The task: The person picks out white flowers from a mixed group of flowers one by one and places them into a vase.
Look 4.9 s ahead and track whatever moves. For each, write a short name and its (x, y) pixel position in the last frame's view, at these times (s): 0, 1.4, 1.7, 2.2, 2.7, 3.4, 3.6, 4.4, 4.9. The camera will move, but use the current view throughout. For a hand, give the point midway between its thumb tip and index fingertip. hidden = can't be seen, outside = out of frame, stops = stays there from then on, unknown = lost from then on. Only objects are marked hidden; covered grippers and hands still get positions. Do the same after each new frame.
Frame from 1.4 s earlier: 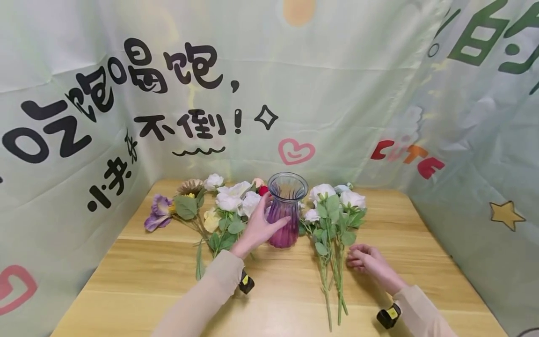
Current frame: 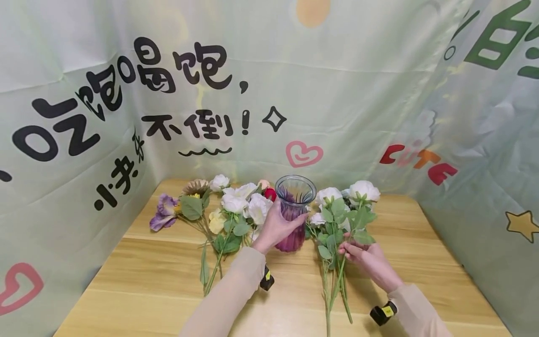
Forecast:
white rose with leafy stem: (351, 234) (381, 106) (359, 107) (319, 138) (290, 171) (280, 174) stops
right hand: (348, 242) (355, 124) (334, 131) (310, 161) (299, 179) (322, 184) (329, 189) (363, 224) (361, 246)

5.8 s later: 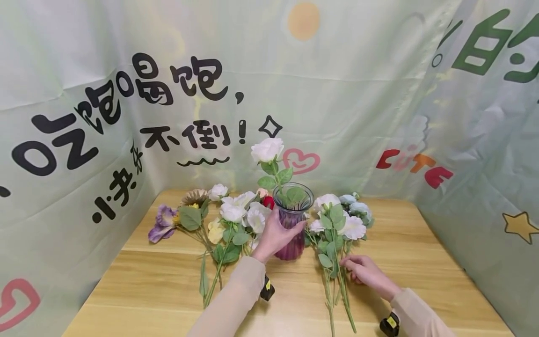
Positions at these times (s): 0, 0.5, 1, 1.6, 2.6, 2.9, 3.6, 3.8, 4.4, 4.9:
white rose with leafy stem: (334, 240) (334, 240) (335, 240) (332, 240) (347, 215) (345, 201) (335, 142) (337, 132) (364, 109) (326, 129)
right hand: (347, 267) (343, 271) (346, 265) (339, 254) (349, 229) (348, 214) (335, 161) (337, 148) (351, 128) (319, 150)

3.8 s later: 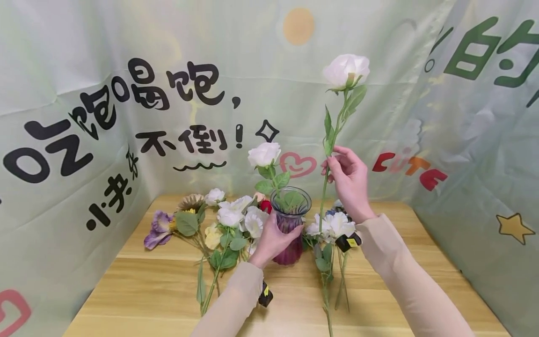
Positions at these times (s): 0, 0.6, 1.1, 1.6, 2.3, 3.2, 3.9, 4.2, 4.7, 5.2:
white rose with leafy stem: (334, 136) (361, 114) (323, 133) (304, 160) (289, 182) stops
right hand: (334, 152) (347, 132) (316, 154) (304, 177) (315, 193) (337, 222) (354, 245) (353, 256) (346, 263) (346, 265)

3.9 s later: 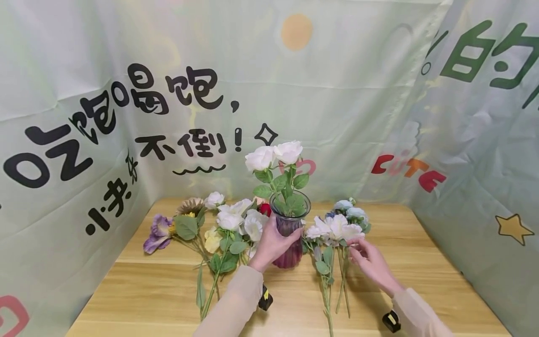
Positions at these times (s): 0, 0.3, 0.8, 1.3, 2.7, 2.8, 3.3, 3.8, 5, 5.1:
white iris on thin stem: (342, 241) (342, 241) (342, 241) (342, 241) (347, 242) (348, 242) (354, 242) (354, 242) (349, 232) (351, 226)
right hand: (353, 247) (352, 258) (345, 265) (346, 268) (362, 273) (363, 273) (374, 269) (361, 261) (352, 242) (354, 237)

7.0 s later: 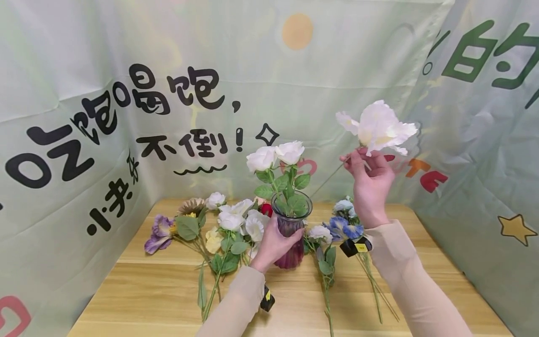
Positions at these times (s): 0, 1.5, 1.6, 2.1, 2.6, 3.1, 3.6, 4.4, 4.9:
white iris on thin stem: (364, 145) (308, 177) (307, 177) (306, 186) stops
right hand: (361, 152) (307, 189) (305, 189) (311, 194) (322, 199) (337, 214) (346, 237) (341, 276) (334, 293)

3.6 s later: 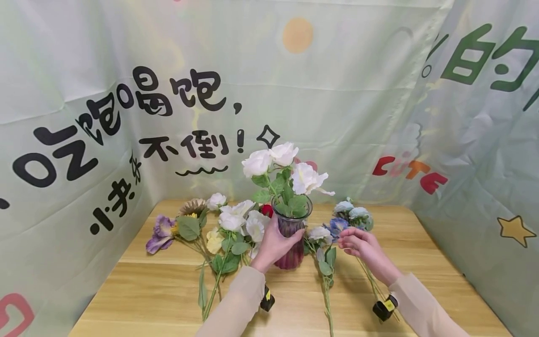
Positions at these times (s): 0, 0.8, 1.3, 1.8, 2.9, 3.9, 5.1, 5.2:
white two-bloom flower sprig with bud: (324, 266) (324, 266) (324, 266) (324, 266) (325, 264) (323, 261) (349, 210) (352, 199)
right hand: (346, 237) (341, 277) (334, 293) (325, 306) (333, 292) (326, 287) (347, 239) (348, 233)

